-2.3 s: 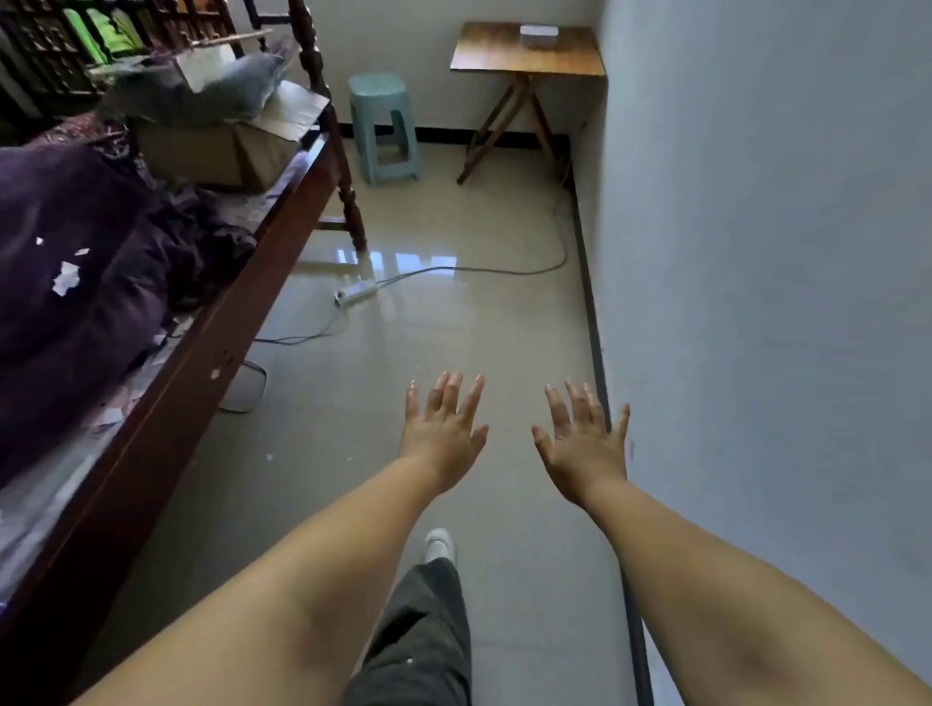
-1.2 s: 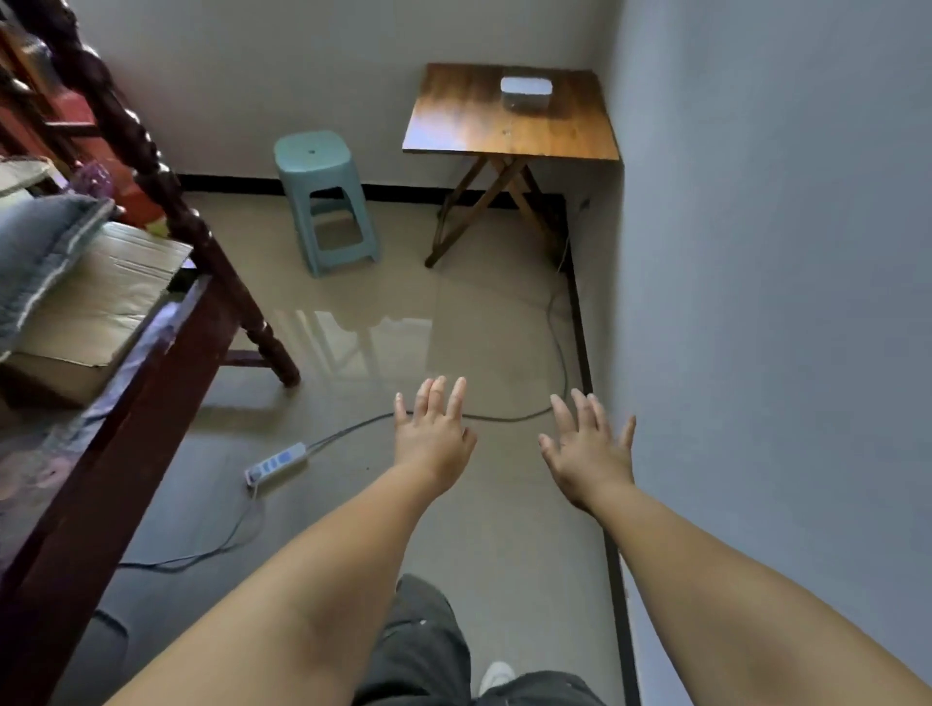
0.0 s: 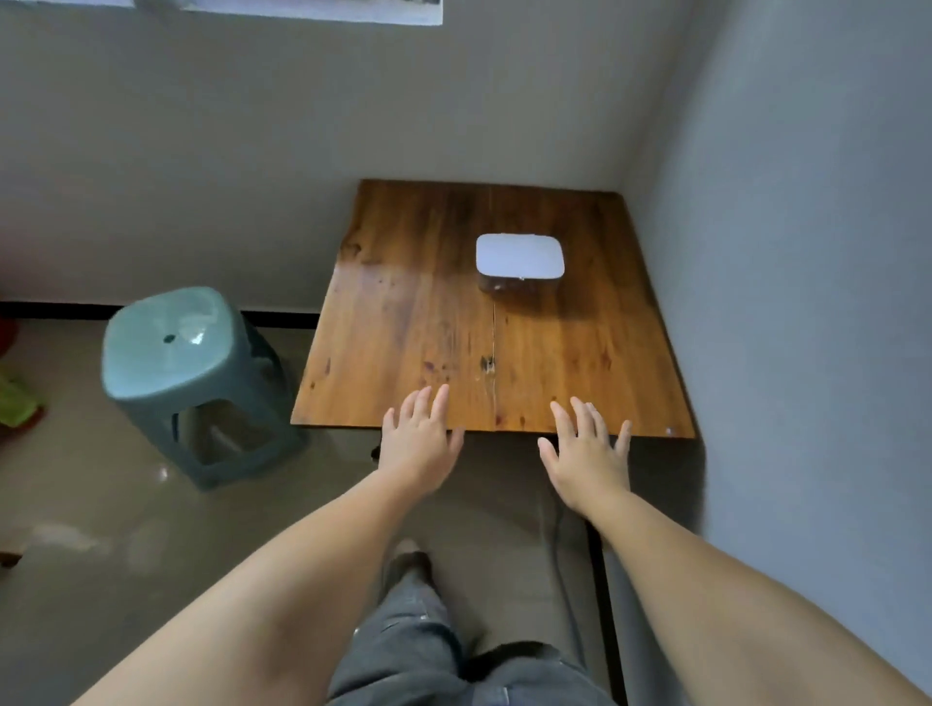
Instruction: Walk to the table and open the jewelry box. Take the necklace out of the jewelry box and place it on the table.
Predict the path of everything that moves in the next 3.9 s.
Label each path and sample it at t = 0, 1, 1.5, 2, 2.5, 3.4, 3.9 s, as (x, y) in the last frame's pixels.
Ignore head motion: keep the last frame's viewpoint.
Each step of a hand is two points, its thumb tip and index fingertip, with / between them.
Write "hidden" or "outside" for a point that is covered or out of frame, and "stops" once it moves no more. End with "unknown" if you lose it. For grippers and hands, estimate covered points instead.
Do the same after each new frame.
clear jewelry box with white lid: (520, 262) (519, 252) (523, 236) stops
silver necklace with round pale pendant: hidden hidden (490, 254) (486, 252) (466, 255) (423, 262) (382, 317)
left hand: (460, 419)/(443, 379) (472, 249)/(485, 260) (478, 269)/(476, 257) (480, 269)/(476, 259) (481, 267)/(476, 259) (408, 235)/(396, 249) (399, 296)/(392, 294)
right hand: (544, 436)/(557, 400) (519, 277)/(516, 256) (550, 201)/(560, 188) (495, 247)/(484, 251) (484, 257)/(482, 260) (443, 299)/(436, 297) (382, 362)/(379, 375)

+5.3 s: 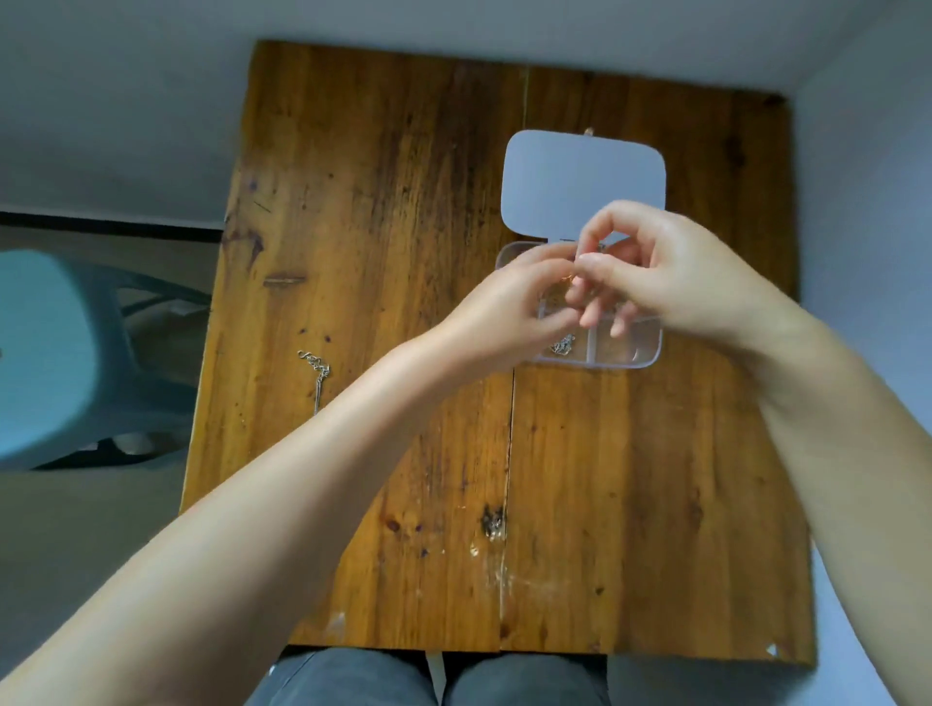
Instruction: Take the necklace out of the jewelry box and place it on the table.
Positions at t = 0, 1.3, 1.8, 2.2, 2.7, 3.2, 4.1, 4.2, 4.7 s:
gold necklace with red pendant: (572, 277) (385, 448) (392, 465) stops
thin necklace with flower pendant: (622, 303) (622, 303) (611, 307) (599, 312) (579, 320) (464, 417) (441, 469) stops
left hand: (585, 306)/(589, 290) (444, 367)/(459, 331) (506, 347)/(499, 340) (505, 343)/(499, 340) (578, 347)/(565, 380) (408, 339)/(431, 373) (481, 349)/(493, 312) (491, 353)/(501, 322) (492, 343)/(500, 325)
right hand: (570, 255)/(573, 259) (479, 441)/(483, 430) (640, 296)/(634, 302) (622, 301)/(608, 303) (605, 322)/(587, 305) (512, 457)/(507, 453) (537, 396)/(523, 399) (546, 345)/(526, 326) (529, 360)/(505, 332)

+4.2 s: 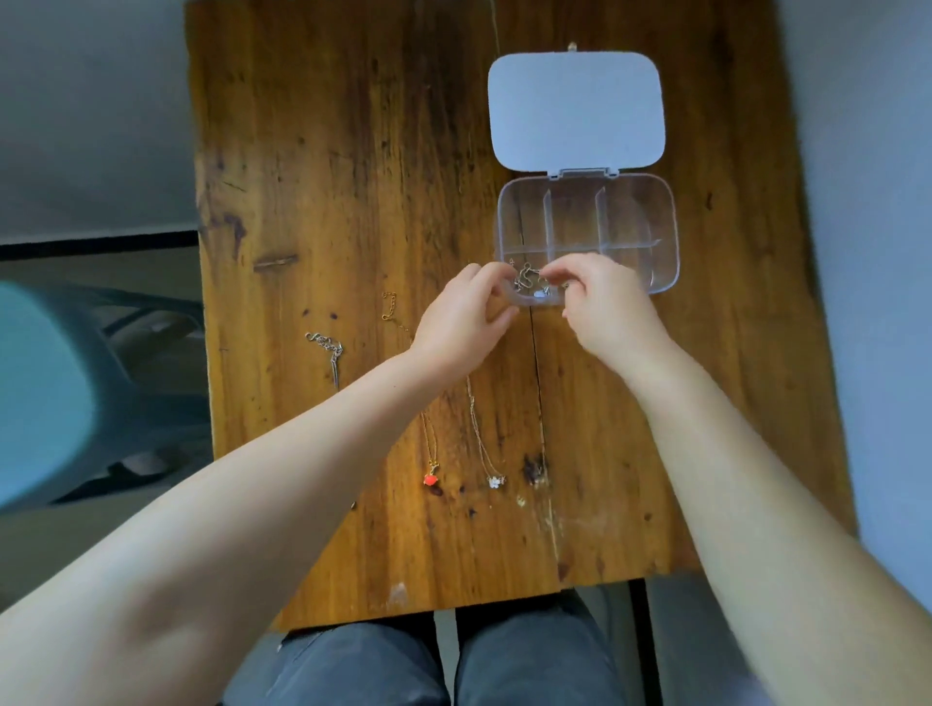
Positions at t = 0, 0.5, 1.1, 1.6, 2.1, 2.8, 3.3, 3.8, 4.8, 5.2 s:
silver necklace with round white pendant: (529, 280) (520, 277) (522, 282) (524, 286) (606, 301) (573, 422) (580, 405) stops
fine silver necklace with small pendant: (574, 279) (574, 279) (574, 279) (574, 279) (574, 279) (574, 279) (574, 279) (587, 258) (758, 383) (717, 397)
left hand: (509, 302)/(514, 268) (509, 292)/(513, 272) (505, 291)/(512, 273) (505, 293)/(512, 274) (568, 295)/(547, 340) (563, 348)/(548, 340) (530, 297)/(523, 294) (538, 291)/(532, 266) (645, 335)/(647, 367) (692, 381)/(719, 391)
right hand: (566, 283)/(541, 267) (548, 303)/(516, 280) (543, 298)/(522, 277) (542, 297)/(538, 294) (663, 297)/(642, 301) (584, 484)/(588, 493) (587, 251)/(585, 247) (598, 242)/(587, 247) (835, 410)/(840, 394) (716, 416)/(703, 404)

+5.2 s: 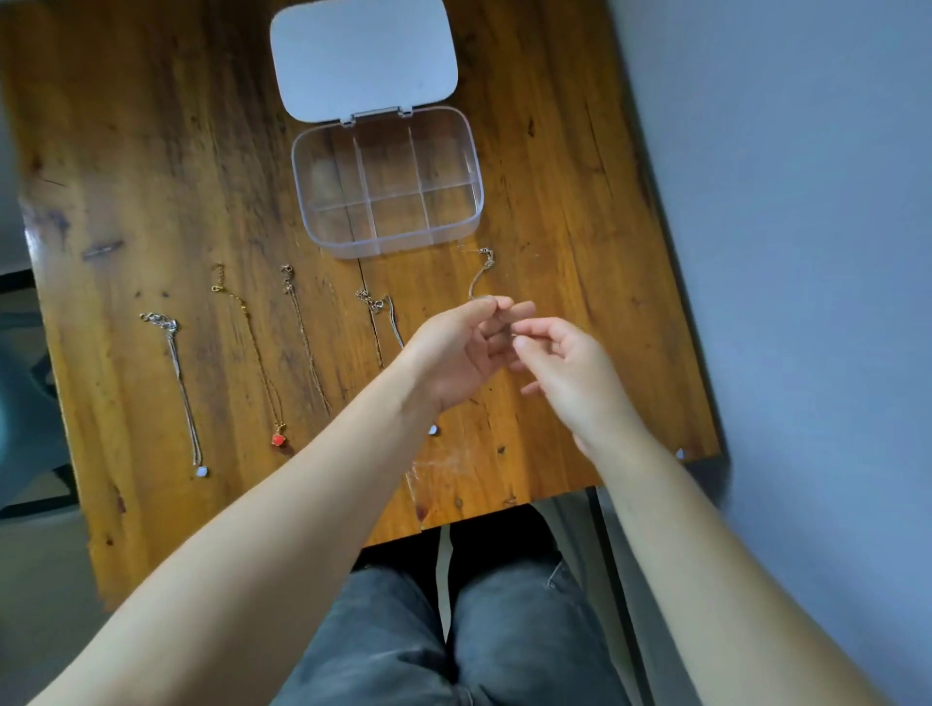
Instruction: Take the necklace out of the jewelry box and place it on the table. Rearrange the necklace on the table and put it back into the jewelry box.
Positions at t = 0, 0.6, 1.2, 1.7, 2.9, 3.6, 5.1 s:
silver necklace with round pale pendant: (184, 390) (184, 390) (184, 390) (184, 390) (348, 137) (334, 183) (334, 183)
gold necklace with red pendant: (256, 357) (256, 357) (256, 357) (256, 357) (256, 357) (256, 357) (367, 139)
fine silver necklace with small pendant: (495, 313) (485, 302) (499, 357) (445, 341) stops
left hand: (500, 306)/(515, 310) (486, 323)/(501, 323) (472, 258)/(476, 264) (243, 426)/(237, 425) (284, 165)/(295, 164) (302, 444)/(276, 445) (340, 134)/(347, 136)
right hand: (518, 336)/(507, 327) (515, 346)/(512, 348) (520, 419)/(532, 416) (312, 356)/(314, 363) (338, 103)/(317, 109) (280, 361)/(274, 375) (388, 105)/(365, 106)

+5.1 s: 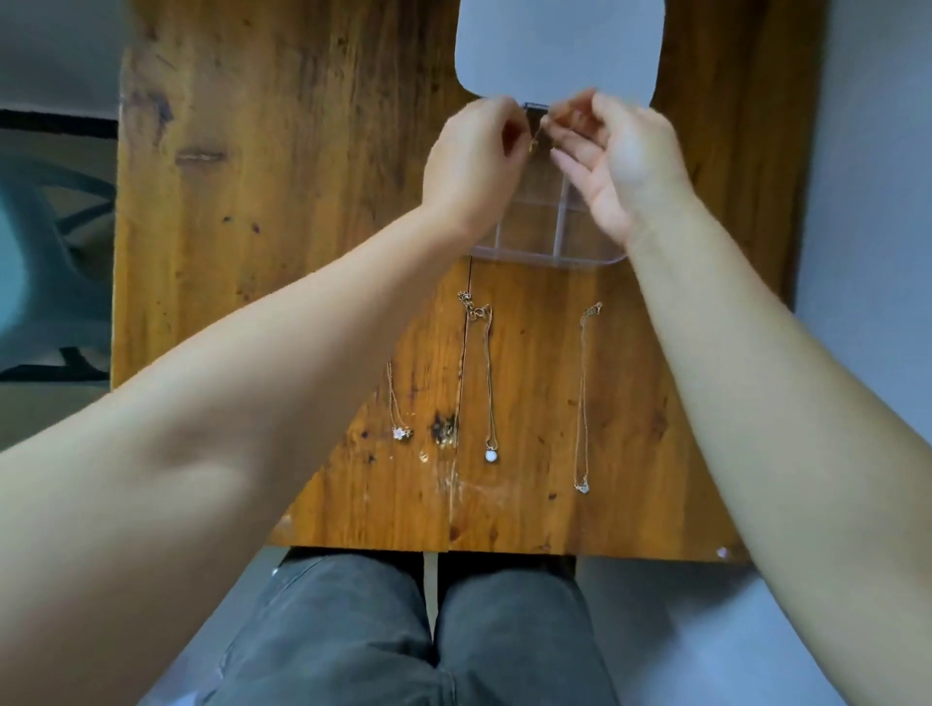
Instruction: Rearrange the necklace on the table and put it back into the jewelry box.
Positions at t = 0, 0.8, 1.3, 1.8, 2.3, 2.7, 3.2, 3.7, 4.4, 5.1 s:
gold necklace with red pendant: (536, 137) (530, 173) stops
thin necklace with flower pendant: (393, 393) (393, 393) (393, 393) (393, 393) (393, 393) (393, 393) (393, 393) (393, 393) (390, 351) (674, 416)
silver necklace with round white pendant: (489, 376) (491, 387) (468, 192) (467, 231) stops
fine silver necklace with small pendant: (584, 397) (584, 397) (584, 397) (584, 397) (589, 418) (596, 361) (537, 219) (533, 238) stops
left hand: (515, 126)/(518, 128) (481, 309)/(480, 310) (367, 171)/(373, 176) (442, 180)/(454, 187) (574, 319)/(597, 300) (593, 288)/(591, 288) (517, 193)/(516, 194) (355, 235)/(362, 212) (379, 260)/(379, 262) (684, 285)/(676, 285)
right hand: (583, 114)/(561, 109) (492, 369)/(519, 321) (567, 213)/(542, 224) (571, 236)/(547, 225) (604, 418)/(605, 407) (589, 366)/(578, 369) (577, 193)/(561, 197) (468, 371)/(454, 364) (398, 436)/(411, 413) (649, 488)/(653, 477)

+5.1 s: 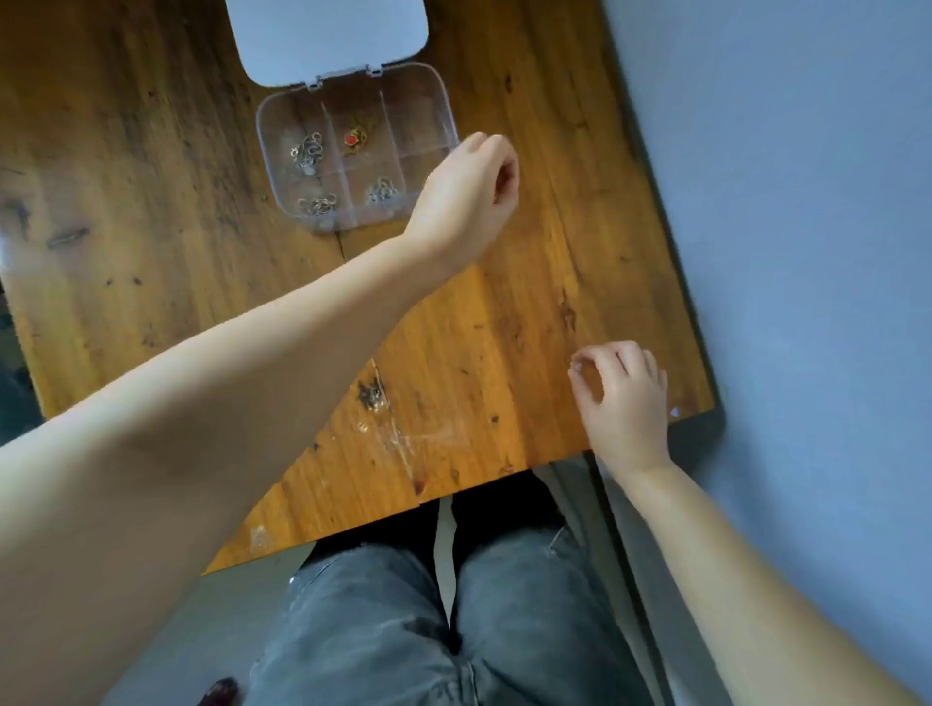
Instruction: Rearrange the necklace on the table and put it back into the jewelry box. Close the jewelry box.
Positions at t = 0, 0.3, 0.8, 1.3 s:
thin necklace with flower pendant: (546, 291) (598, 296) (613, 347) (613, 347)
left hand: (508, 173)/(505, 177) (586, 180)/(586, 186) (314, 83)/(306, 61) (243, 46)/(242, 22)
right hand: (579, 376)/(579, 365) (616, 373)/(611, 364) (529, 141)/(523, 122) (430, 8)/outside

